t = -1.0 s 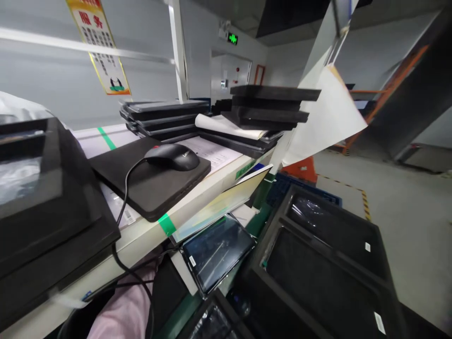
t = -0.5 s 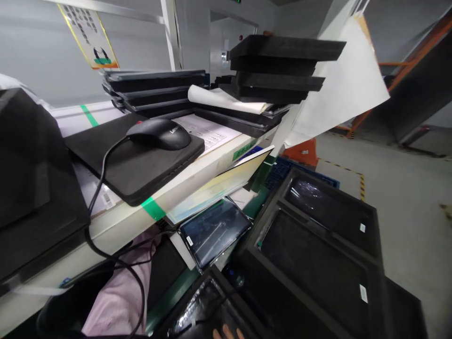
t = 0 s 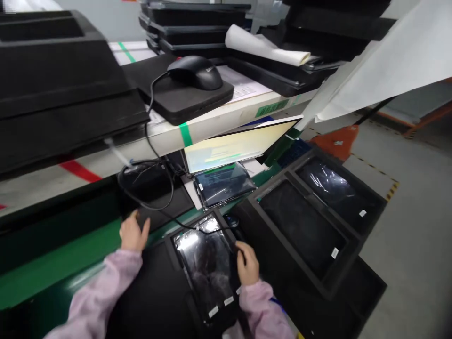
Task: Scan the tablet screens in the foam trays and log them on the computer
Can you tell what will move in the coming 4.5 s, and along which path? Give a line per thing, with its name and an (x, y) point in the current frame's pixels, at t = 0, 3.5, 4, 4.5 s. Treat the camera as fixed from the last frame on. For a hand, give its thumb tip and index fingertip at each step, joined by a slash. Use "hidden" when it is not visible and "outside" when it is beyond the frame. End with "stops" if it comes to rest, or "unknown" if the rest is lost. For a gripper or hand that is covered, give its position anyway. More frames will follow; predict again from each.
black foam tray: (173, 287) (322, 199) (330, 202) (324, 193)
left hand: (147, 220)/(139, 215) (335, 258)/(321, 247) (332, 274)/(292, 250) (198, 331)/(177, 334)
right hand: (237, 252)/(232, 243) (312, 326)/(303, 307) unknown

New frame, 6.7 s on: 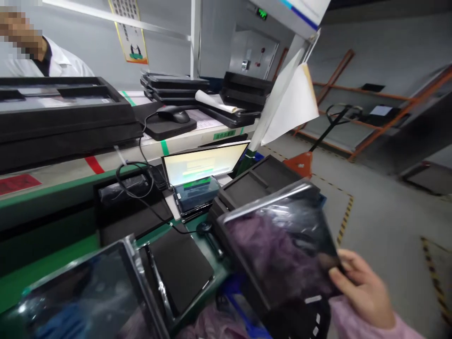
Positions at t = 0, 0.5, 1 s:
tablet screen in clear film: hidden (308, 179) (288, 184)

